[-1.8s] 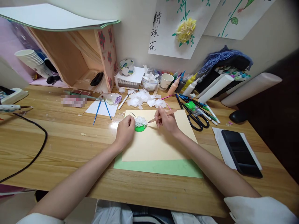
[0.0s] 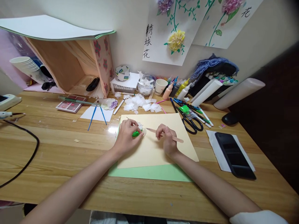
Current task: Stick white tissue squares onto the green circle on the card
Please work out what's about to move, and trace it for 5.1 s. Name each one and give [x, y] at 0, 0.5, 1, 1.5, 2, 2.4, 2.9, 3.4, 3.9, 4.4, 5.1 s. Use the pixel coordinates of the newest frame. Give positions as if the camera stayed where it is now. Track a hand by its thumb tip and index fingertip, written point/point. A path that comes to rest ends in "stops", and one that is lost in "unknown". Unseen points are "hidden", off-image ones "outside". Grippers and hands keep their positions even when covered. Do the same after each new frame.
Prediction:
wooden craft stick: [165, 135] [156, 135] [147, 114] [160, 112] [139, 110] [153, 123] [158, 130] [159, 127] [155, 136] [148, 132] [141, 115]
white tissue square: hidden hidden hidden hidden [134, 106] [138, 124] [141, 127] [144, 127] [139, 129] [138, 129] hidden
left hand: [142, 133]/[141, 133] [138, 128]/[136, 129] [129, 124]/[129, 126] [127, 123]/[127, 125] [125, 123]/[126, 125] [136, 126]/[135, 124] [137, 129]/[137, 130] [141, 126]/[139, 127] [137, 129]/[135, 130] [128, 126]/[128, 126] [127, 127]/[128, 127]
right hand: [164, 126]/[157, 137] [154, 129]/[151, 140] [141, 107]/[144, 121] [152, 107]/[151, 112] [138, 105]/[135, 108] [143, 120]/[147, 120] [158, 123]/[150, 131] [159, 121]/[152, 129] [154, 129]/[150, 141] [149, 125]/[147, 137] [133, 109]/[140, 122]

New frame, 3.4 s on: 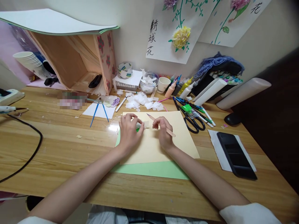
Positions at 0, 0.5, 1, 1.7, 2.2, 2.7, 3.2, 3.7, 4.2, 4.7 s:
wooden craft stick: [161, 125] [157, 133] [150, 130] [143, 112] [153, 113] [151, 124] [149, 124] [148, 124] [148, 124] [149, 118]
white tissue square: [146, 125] [142, 126] [140, 127] hidden hidden hidden hidden hidden hidden hidden
left hand: [143, 124]/[141, 124] [139, 126]/[137, 128] [130, 123]/[130, 123] [129, 124]/[130, 124] [130, 124]/[130, 124] [138, 129]/[138, 129] [137, 129]/[135, 132] [139, 130]/[137, 132] [137, 129]/[136, 131] [136, 131]/[136, 138]
right hand: [162, 119]/[154, 127] [156, 127]/[152, 138] [151, 123]/[149, 135] [136, 106]/[142, 120] [147, 104]/[151, 119] [147, 118]/[152, 132] [144, 118]/[150, 131] [144, 118]/[150, 130] [144, 118]/[150, 131] [143, 111]/[147, 125]

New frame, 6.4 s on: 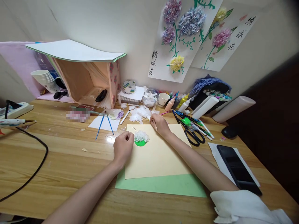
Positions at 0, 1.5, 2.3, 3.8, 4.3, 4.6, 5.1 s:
wooden craft stick: [154, 123] [156, 133] [157, 132] [157, 128] [162, 132] [155, 138] [153, 136]
white tissue square: [150, 116] [142, 130] [142, 129] [145, 134] [144, 137] stops
left hand: [130, 135]/[127, 143] [142, 134]/[141, 134] [136, 131]/[138, 134] [143, 135]/[141, 132] [145, 143]/[143, 144] [142, 140]/[141, 142] [133, 136]/[134, 134]
right hand: [153, 121]/[150, 122] [144, 131]/[148, 130] [147, 130]/[150, 129] [146, 131]/[151, 127] [154, 125]/[156, 139] [147, 134]/[153, 145] [147, 131]/[153, 142]

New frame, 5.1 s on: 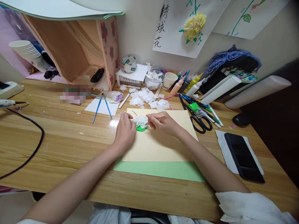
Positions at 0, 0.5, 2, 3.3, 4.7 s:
wooden craft stick: [154, 121] [150, 109] [153, 125] [174, 104] [144, 105]
right hand: [147, 116]/[154, 128] [142, 104]/[147, 115] [150, 121]/[154, 133] [160, 99]/[159, 109] [143, 101]/[140, 102]

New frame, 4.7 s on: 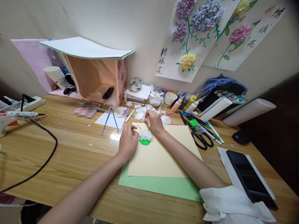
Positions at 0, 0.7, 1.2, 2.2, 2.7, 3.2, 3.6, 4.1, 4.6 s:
wooden craft stick: [149, 120] [162, 137] [166, 150] [154, 134] [162, 140] [163, 138] [157, 128] [166, 124] [165, 121]
white tissue square: [145, 116] [149, 133] [150, 138] [148, 138] hidden hidden hidden hidden hidden
left hand: [134, 131]/[137, 130] [147, 134]/[147, 135] [147, 141]/[146, 141] [137, 130]/[137, 133] stops
right hand: [147, 117]/[145, 117] [152, 136]/[157, 134] [164, 144]/[161, 155] [154, 126]/[155, 141] [159, 131]/[158, 146] [160, 128]/[158, 143] [152, 120]/[154, 135] [160, 122]/[161, 121] [162, 118]/[162, 117]

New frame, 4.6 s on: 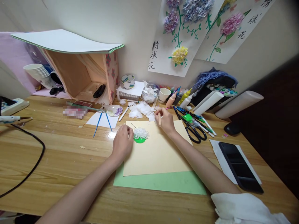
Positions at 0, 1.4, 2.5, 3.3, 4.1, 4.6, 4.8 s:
wooden craft stick: [159, 118] [180, 123] [181, 128] [181, 129] [180, 129] [184, 124] [186, 122]
white tissue square: [152, 116] [167, 116] [167, 120] [167, 121] [167, 121] [167, 117] [167, 117]
left hand: [131, 129]/[131, 133] [165, 118]/[164, 121] [166, 121]/[166, 122] [165, 122]/[165, 123] [166, 121]/[166, 123] [162, 121]/[161, 122] [160, 119]/[159, 120]
right hand: [156, 115]/[156, 114] [170, 117]/[174, 118] [169, 122]/[174, 124] [169, 123]/[173, 126] [169, 125]/[174, 125] [174, 119]/[179, 120] [175, 117]/[181, 118]

